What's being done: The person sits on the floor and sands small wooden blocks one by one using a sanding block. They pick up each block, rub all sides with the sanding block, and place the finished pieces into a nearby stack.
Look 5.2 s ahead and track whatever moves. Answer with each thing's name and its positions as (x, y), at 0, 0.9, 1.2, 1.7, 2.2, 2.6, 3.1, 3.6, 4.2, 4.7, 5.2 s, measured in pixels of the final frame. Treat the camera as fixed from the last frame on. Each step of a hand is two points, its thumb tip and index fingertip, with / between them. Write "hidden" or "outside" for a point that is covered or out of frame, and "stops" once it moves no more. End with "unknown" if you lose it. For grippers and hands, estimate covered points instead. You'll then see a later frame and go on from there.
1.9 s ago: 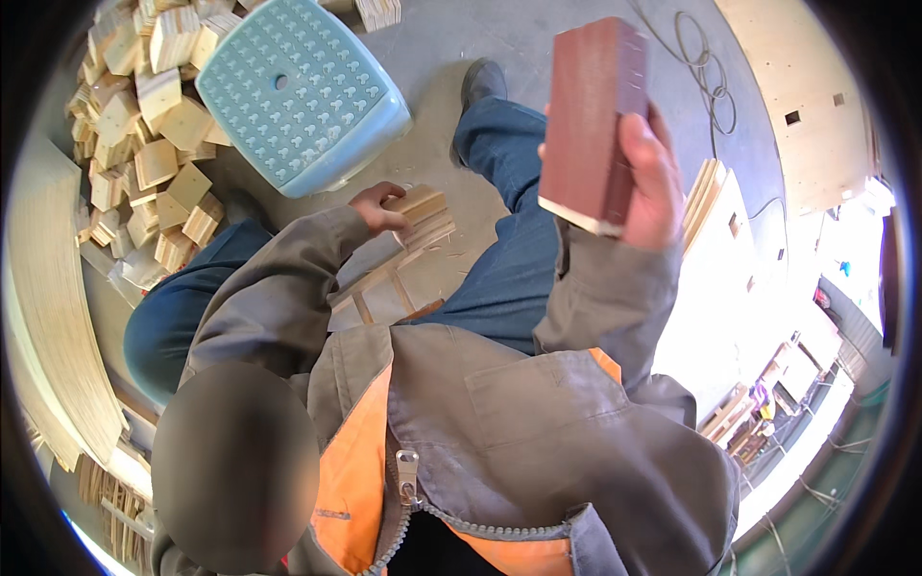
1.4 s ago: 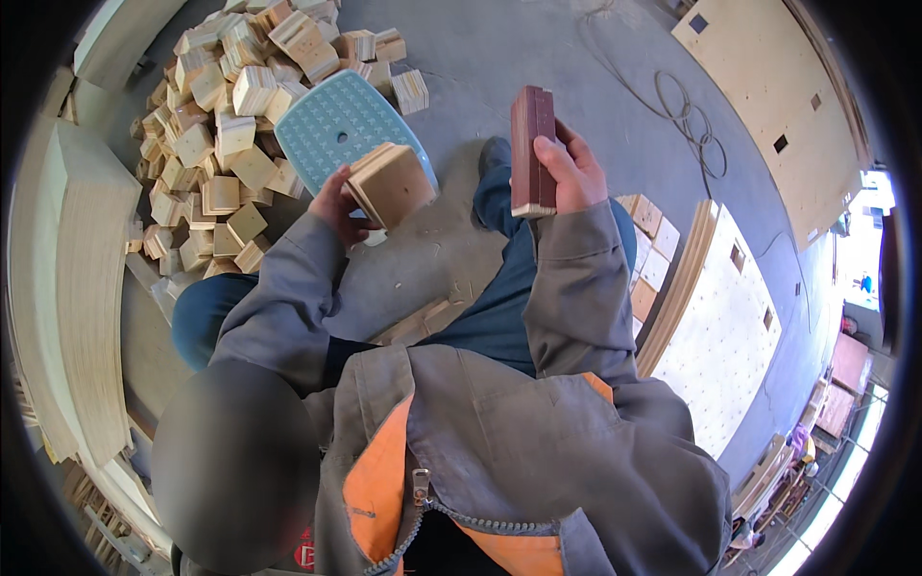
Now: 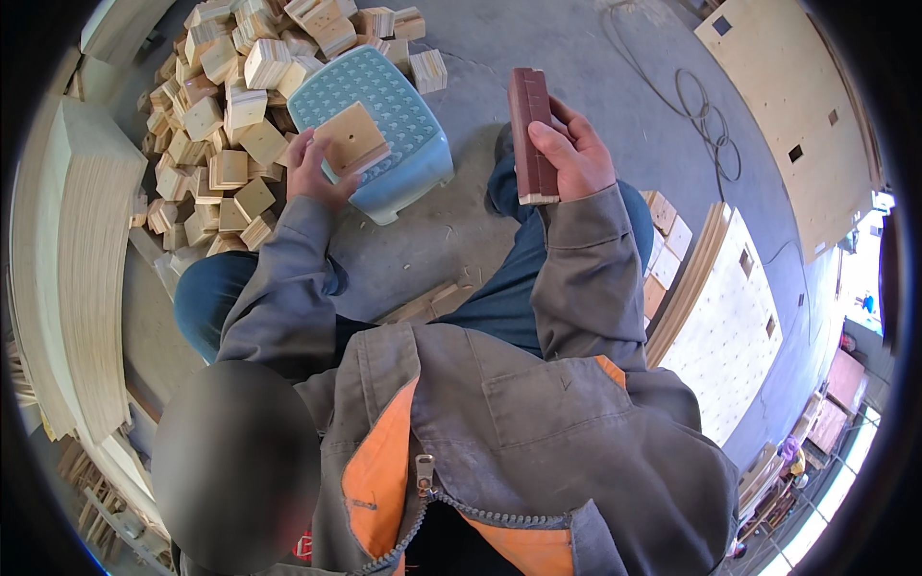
reddish-brown sanding block: (533, 135) (530, 140) (527, 142) (522, 143) (519, 144) (517, 145) (516, 146) (481, 168) (409, 150) (393, 111) (425, 149)
square plywood block with center hole: (351, 141) (349, 140) (355, 131) (359, 143) (348, 138) (348, 140) (362, 148) (369, 142) (376, 143) stops
left hand: (355, 174)/(330, 140) (354, 168)/(311, 124) (314, 128)/(338, 145) (313, 133)/(341, 165) (298, 138)/(295, 148) (355, 175)/(305, 134) (363, 183)/(321, 130) (380, 175)/(337, 117) (387, 175)/(343, 123) stops
right hand: (535, 125)/(540, 102) (529, 133)/(537, 102) (526, 135)/(533, 103) (519, 134)/(529, 103) (517, 139)/(525, 105) (515, 139)/(524, 104) (513, 141)/(522, 106) (472, 176)/(488, 130) (407, 179)/(402, 134) (384, 122)/(388, 85) (417, 153)/(423, 120)

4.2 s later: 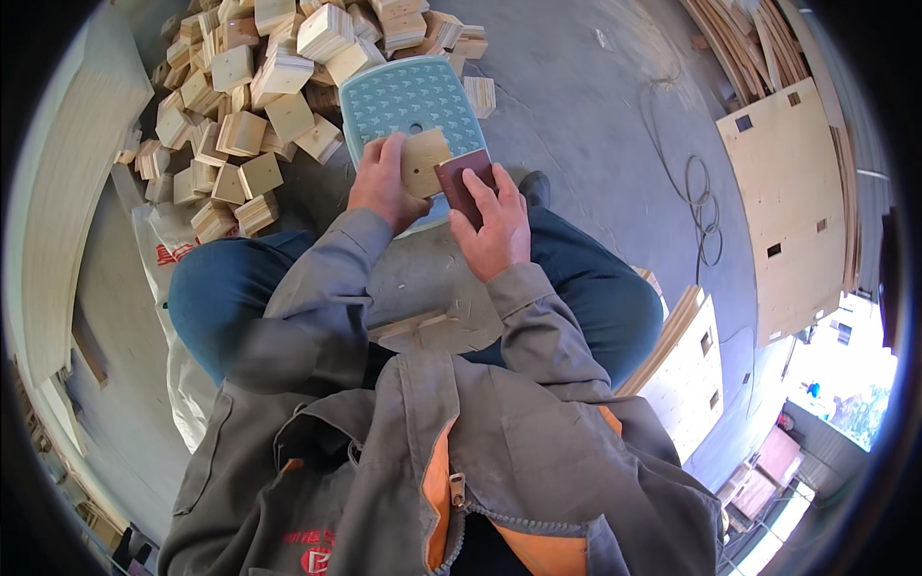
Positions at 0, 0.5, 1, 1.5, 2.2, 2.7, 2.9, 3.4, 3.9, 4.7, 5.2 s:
reddish-brown sanding block: (468, 190) (456, 141) (477, 191) (466, 148) (480, 216) (483, 200) (466, 210) (452, 132) (477, 229) (480, 204) (475, 231)
right hand: (455, 218)/(467, 173) (444, 150)/(458, 111) (471, 193)/(481, 159) (465, 140)/(463, 125) (481, 202)/(483, 183) (481, 188)/(488, 167) (464, 207)/(478, 176) (442, 129)/(461, 102) (469, 232)/(486, 196) (475, 196)/(477, 177) (472, 218)/(474, 197)

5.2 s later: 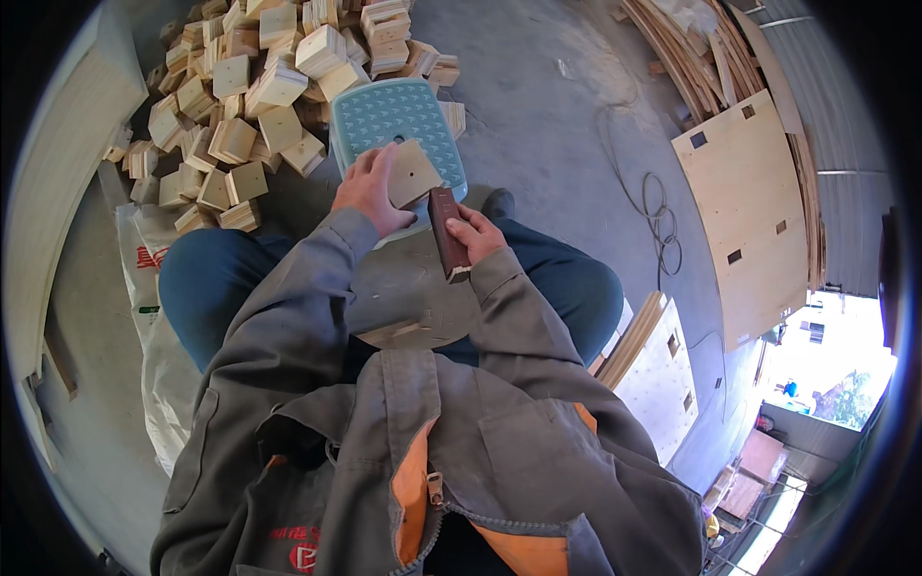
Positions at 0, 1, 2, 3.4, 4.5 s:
reddish-brown sanding block: (449, 233) (439, 192) (441, 180) (462, 251) (436, 211)
square plywood block with center hole: (409, 173) (406, 182) (414, 179) (386, 166) (410, 170)
left hand: (407, 214)/(389, 144) (407, 206)/(396, 150) (409, 206)/(400, 148) (383, 196)/(358, 143) (421, 210)/(381, 144)
right hand: (448, 220)/(449, 204) (422, 213)/(439, 172) (434, 178)/(449, 149) (462, 239)/(464, 222) (423, 239)/(439, 192)

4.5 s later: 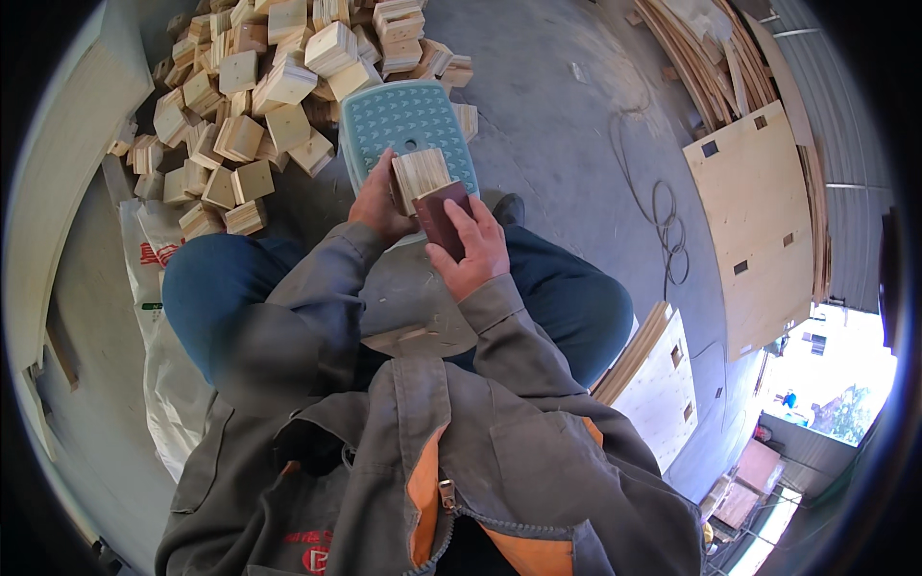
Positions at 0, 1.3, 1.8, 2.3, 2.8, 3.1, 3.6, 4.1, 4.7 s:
reddish-brown sanding block: (447, 222) (425, 180) (444, 172) (448, 181) (458, 180) (461, 222) (458, 143) (458, 193) (465, 197)
square plywood block with center hole: (421, 177) (403, 187) (418, 183) (420, 182) (425, 181) stops
left hand: (431, 219)/(391, 149) (425, 205)/(398, 156) (429, 210)/(402, 156) (428, 208)/(404, 156) (427, 208)/(405, 155) (428, 207)/(411, 157) stops
right hand: (433, 250)/(450, 203) (416, 208)/(418, 163) (430, 194)/(439, 150) (435, 203)/(444, 158) (443, 203)/(452, 159) (447, 247)/(457, 202) (444, 164)/(453, 126) (445, 216)/(453, 172) (450, 221)/(458, 179)

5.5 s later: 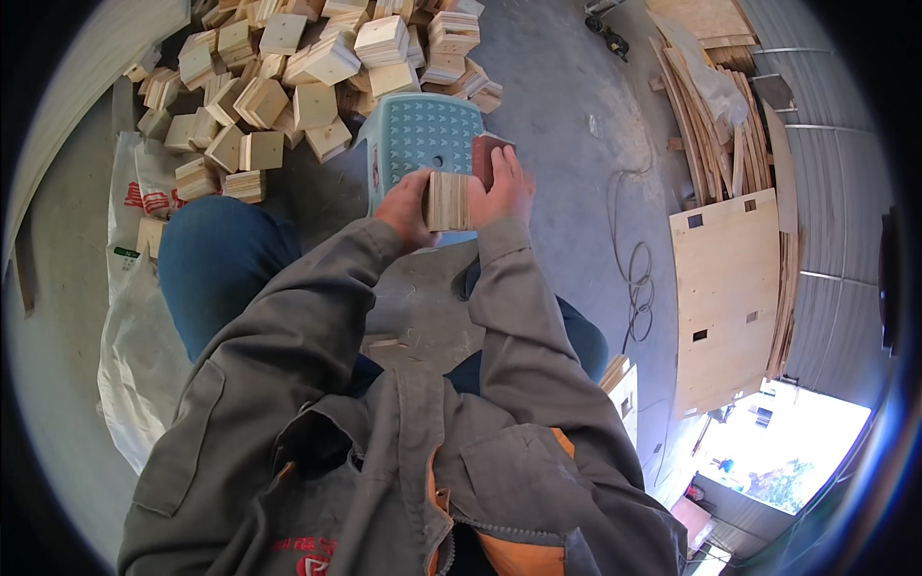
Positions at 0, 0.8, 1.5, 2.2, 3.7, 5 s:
reddish-brown sanding block: (493, 167) (486, 154) (450, 216) (455, 250) (477, 160) (456, 289)
square plywood block with center hole: (451, 202) (450, 200) (450, 183) (455, 197) (448, 201) (455, 197)
right hand: (475, 182)/(494, 148) (468, 167)/(487, 135) (435, 241)/(449, 199) (436, 275)/(451, 233) (463, 175)/(480, 140) (442, 311)/(463, 273)

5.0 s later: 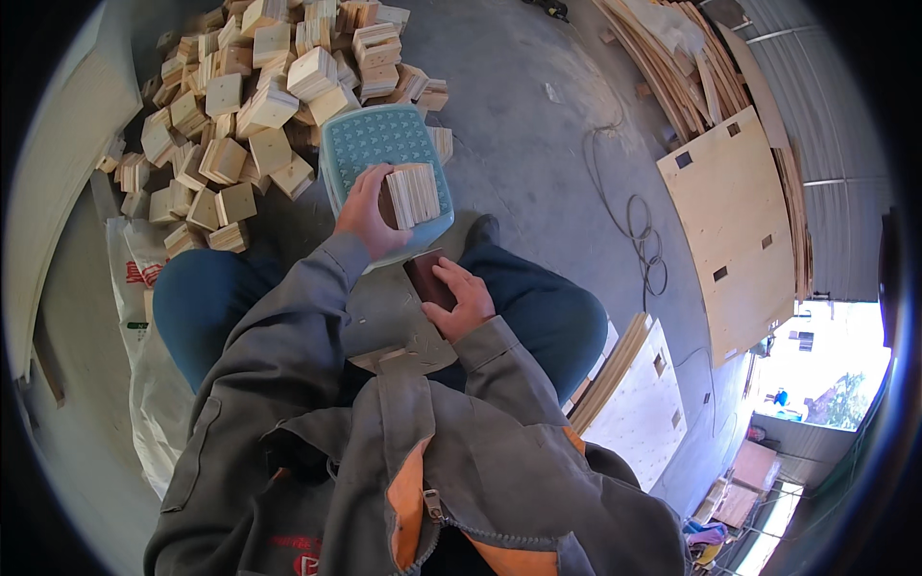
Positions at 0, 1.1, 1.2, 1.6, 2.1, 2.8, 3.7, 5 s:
reddish-brown sanding block: (434, 284) (447, 255) (444, 244) (421, 164) (434, 222) (422, 142) (403, 149) (417, 208)
left hand: (404, 231)/(389, 166) (398, 222)/(368, 163) (398, 220)/(375, 165) (402, 223)/(379, 168) (404, 221)/(385, 168) stops
right hand: (425, 307)/(436, 266) (431, 279)/(452, 239) (427, 271)/(447, 231) (410, 181)/(417, 148) (420, 248)/(427, 209) (410, 163)/(416, 128) (394, 167)/(400, 134) (405, 235)/(410, 195)

